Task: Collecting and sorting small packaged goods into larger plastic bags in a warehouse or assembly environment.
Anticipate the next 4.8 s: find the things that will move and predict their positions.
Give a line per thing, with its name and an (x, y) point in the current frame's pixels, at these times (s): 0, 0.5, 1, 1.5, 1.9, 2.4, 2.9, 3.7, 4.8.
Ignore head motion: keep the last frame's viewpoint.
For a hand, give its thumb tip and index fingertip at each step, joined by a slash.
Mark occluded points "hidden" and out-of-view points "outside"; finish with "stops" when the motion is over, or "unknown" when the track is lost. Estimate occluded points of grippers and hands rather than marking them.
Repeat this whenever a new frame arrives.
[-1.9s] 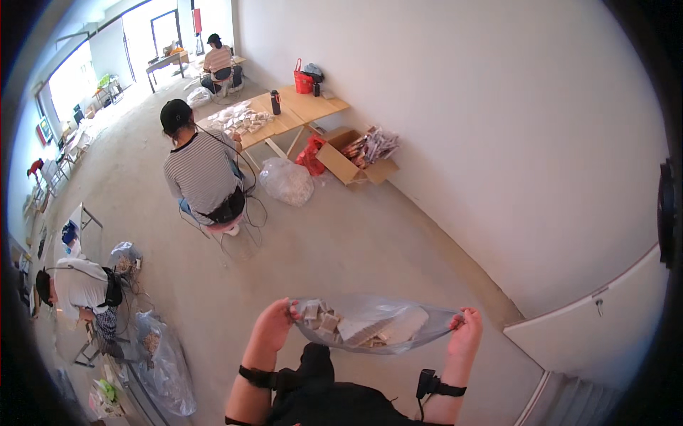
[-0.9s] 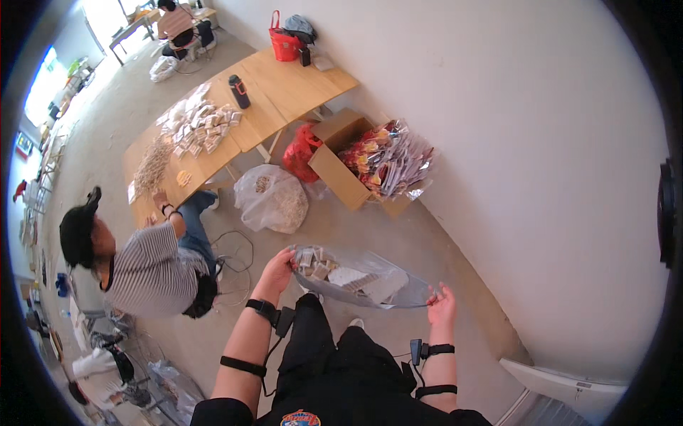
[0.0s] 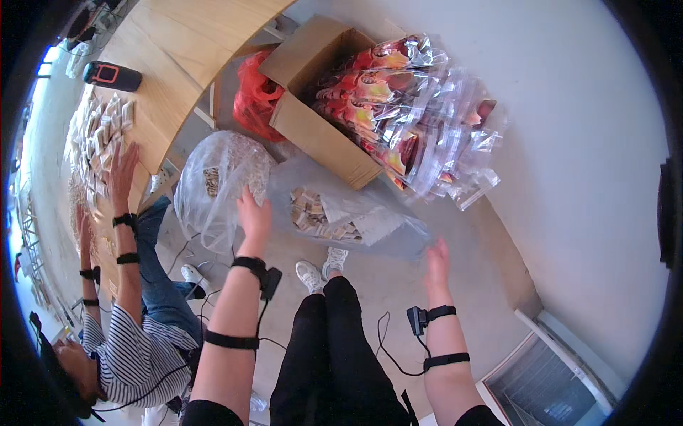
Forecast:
large gray translucent plastic bag: (344, 216) (352, 214) (334, 202) (340, 216) (342, 210) (336, 227) (322, 288) (180, 201) (191, 188)
left hand: (271, 199)/(261, 186) (312, 233)/(310, 217) (302, 224)/(306, 199) (295, 245)/(299, 237) (284, 219)/(286, 199) (306, 272)/(306, 274) (261, 306)/(266, 298) (169, 266)/(162, 259) (223, 191)/(206, 176)
right hand: (435, 249)/(439, 238) (372, 219)/(367, 208) (388, 221)/(386, 202) (375, 268)/(375, 264) (400, 235)/(408, 222) (404, 273)/(401, 279) (425, 272)/(421, 273) (214, 96)/(212, 104) (204, 99)/(206, 99)

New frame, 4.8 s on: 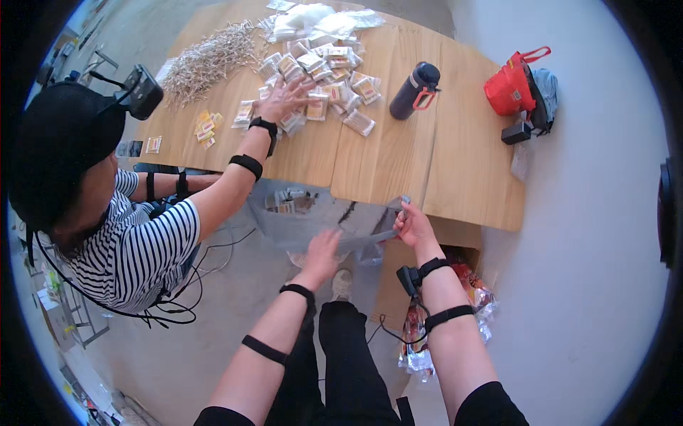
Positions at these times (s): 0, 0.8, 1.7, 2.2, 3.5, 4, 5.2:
large gray translucent plastic bag: (315, 218) (317, 218) (312, 224) (305, 217) (305, 211) (302, 214) (302, 207)
bunch of cotton swab packets: (339, 109) (339, 109) (339, 109) (339, 109) (326, 141) (332, 191) hidden
left hand: (330, 254)/(334, 231) (348, 256)/(348, 258) (357, 250)/(352, 244) (357, 254)/(354, 245) (402, 218)/(398, 209) (401, 225)/(401, 212) (403, 218)/(402, 205)
right hand: (402, 202)/(399, 197) (405, 193)/(396, 190) (396, 192)/(389, 190) (398, 191)/(390, 188) (334, 144)/(340, 113) (338, 171)/(334, 139) (307, 78)/(315, 58)

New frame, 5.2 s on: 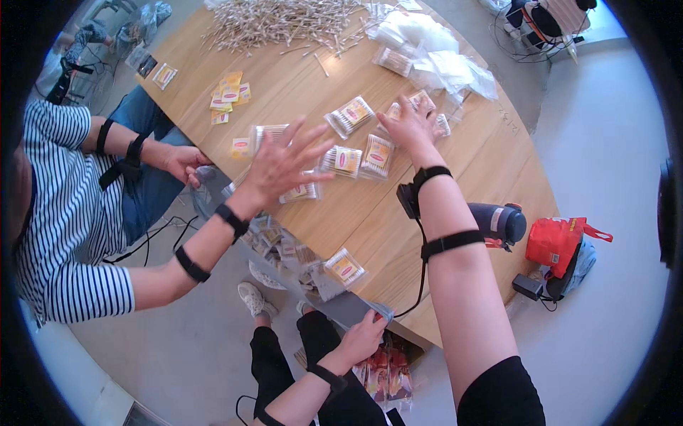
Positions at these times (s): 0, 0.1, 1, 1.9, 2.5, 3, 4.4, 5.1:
large gray translucent plastic bag: (290, 256) (289, 257) (290, 271) (289, 264) (282, 262) (292, 270) (283, 273) (178, 413)
bunch of cotton swab packets: (416, 114) (403, 132) (334, 267) hidden hidden hidden hidden hidden
cotton swab packet: (394, 61) (394, 61) (394, 61) (394, 61) (338, 133) hidden hidden hidden
left hand: (384, 330)/(391, 316) (384, 329)/(390, 316) (378, 329)/(384, 317) (381, 337)/(388, 323) (377, 335)/(383, 324) (375, 334)/(379, 325) (227, 240)/(231, 243) (138, 395)/(144, 399)
right hand: (384, 115)/(407, 97) (372, 138)/(393, 113) (349, 267)/(345, 235) (377, 110)/(381, 99) (356, 153)/(349, 131) (365, 300)/(368, 284) (347, 341)/(342, 346) outside

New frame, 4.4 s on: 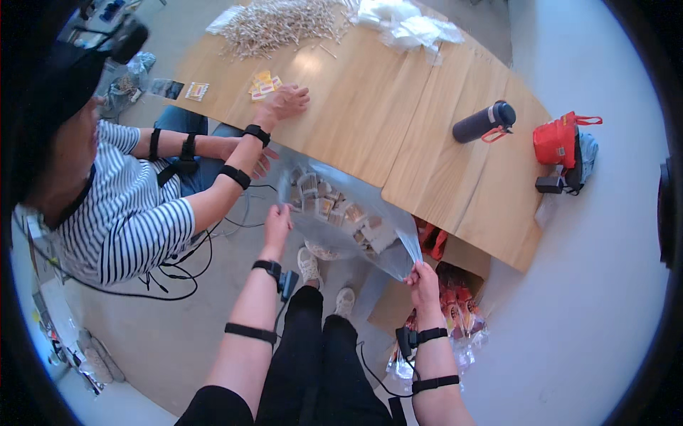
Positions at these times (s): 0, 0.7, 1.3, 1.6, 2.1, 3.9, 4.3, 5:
large gray translucent plastic bag: (344, 216) (270, 392) outside (141, 425) (101, 402) (45, 333) hidden hidden
left hand: (286, 206)/(289, 210) (220, 396)/(228, 400) outside outside outside/(123, 424) unknown
right hand: (415, 263)/(413, 270) (360, 389)/(363, 392) (162, 406)/(168, 409) (115, 392)/(118, 394) (72, 366)/(73, 366) (38, 316)/(39, 316) unknown

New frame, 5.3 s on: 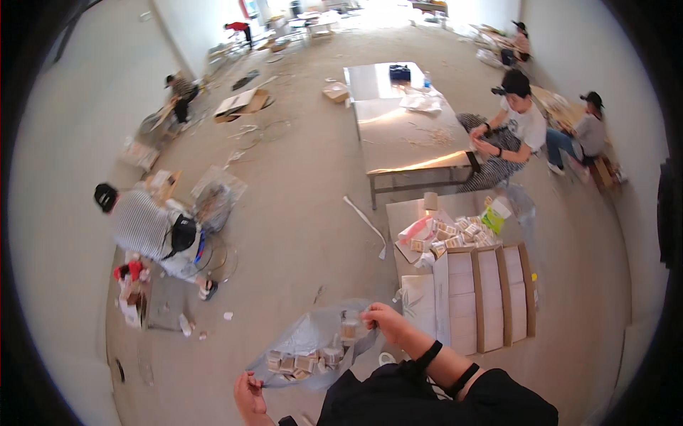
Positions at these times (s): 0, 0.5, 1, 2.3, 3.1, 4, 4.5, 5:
large gray translucent plastic bag: (312, 349) (317, 262) (357, 233) (369, 237) (376, 237) (364, 247) (359, 255) (359, 259)
crumpled white tissue: (424, 260) (424, 260) (424, 260) (424, 260) (410, 244) (426, 252) (382, 242) (433, 250)
cotton swab packet: hidden hidden hidden hidden (432, 244) (421, 247) (393, 240) (393, 242)
bunch of cotton swab packets: hidden hidden hidden (441, 233) (441, 233) (441, 233) (441, 233) (421, 243)
left hand: (243, 373)/(248, 374) (261, 237)/(262, 241) (330, 196)/(327, 200) (361, 199)/(360, 198) (365, 199)/(363, 201) (364, 243)/(373, 240) (350, 253)/(349, 253) (349, 253)/(348, 254)
right hand: (362, 313)/(367, 315) (374, 282)/(374, 285) (376, 280)/(377, 283) (412, 246)/(422, 254) (408, 245)/(415, 243) (421, 254)/(428, 250) (379, 247)/(386, 245) (425, 255)/(433, 248)

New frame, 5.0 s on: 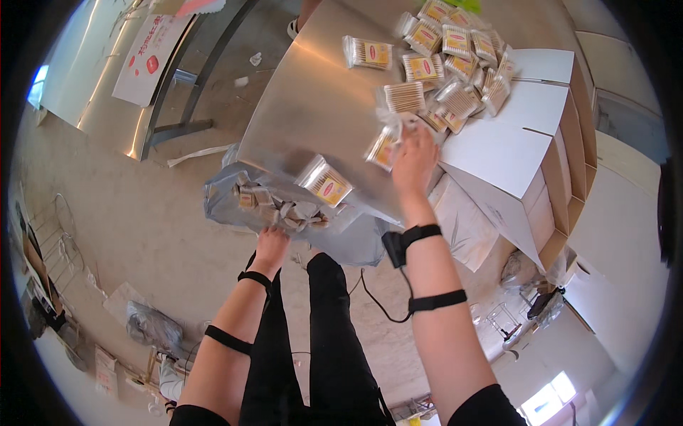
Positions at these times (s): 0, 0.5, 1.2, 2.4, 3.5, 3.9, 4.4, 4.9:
large gray translucent plastic bag: (290, 213) (294, 207) (278, 204) (306, 211) stops
crumpled white tissue: (403, 126) (315, 248) hidden (142, 109) (107, 111) stops
cotton swab packet: (368, 53) (368, 53) (368, 53) (368, 53) (368, 53) (364, 80) (335, 131) (282, 204)
cotton swab packet: hidden hidden hidden hidden (419, 134) (418, 174) (377, 192) (359, 193)
bunch of cotton swab packets: hidden (443, 96) (443, 96) (443, 96) (416, 93) (393, 111) (384, 135) (376, 138)
left hand: (283, 242)/(283, 242) (282, 246)/(283, 244) (247, 177)/(225, 172) (142, 120)/(139, 113) (343, 87)/(328, 46) (366, 111)/(374, 78) (317, 151)/(339, 131) (278, 223)/(288, 201)
right hand: (400, 148)/(403, 125) (332, 248)/(327, 230) (294, 196)/(292, 180) (467, 59)/(497, 52) (436, 88)/(466, 77) (376, 123)/(408, 108) (375, 201)/(408, 170) (357, 199)/(385, 181)

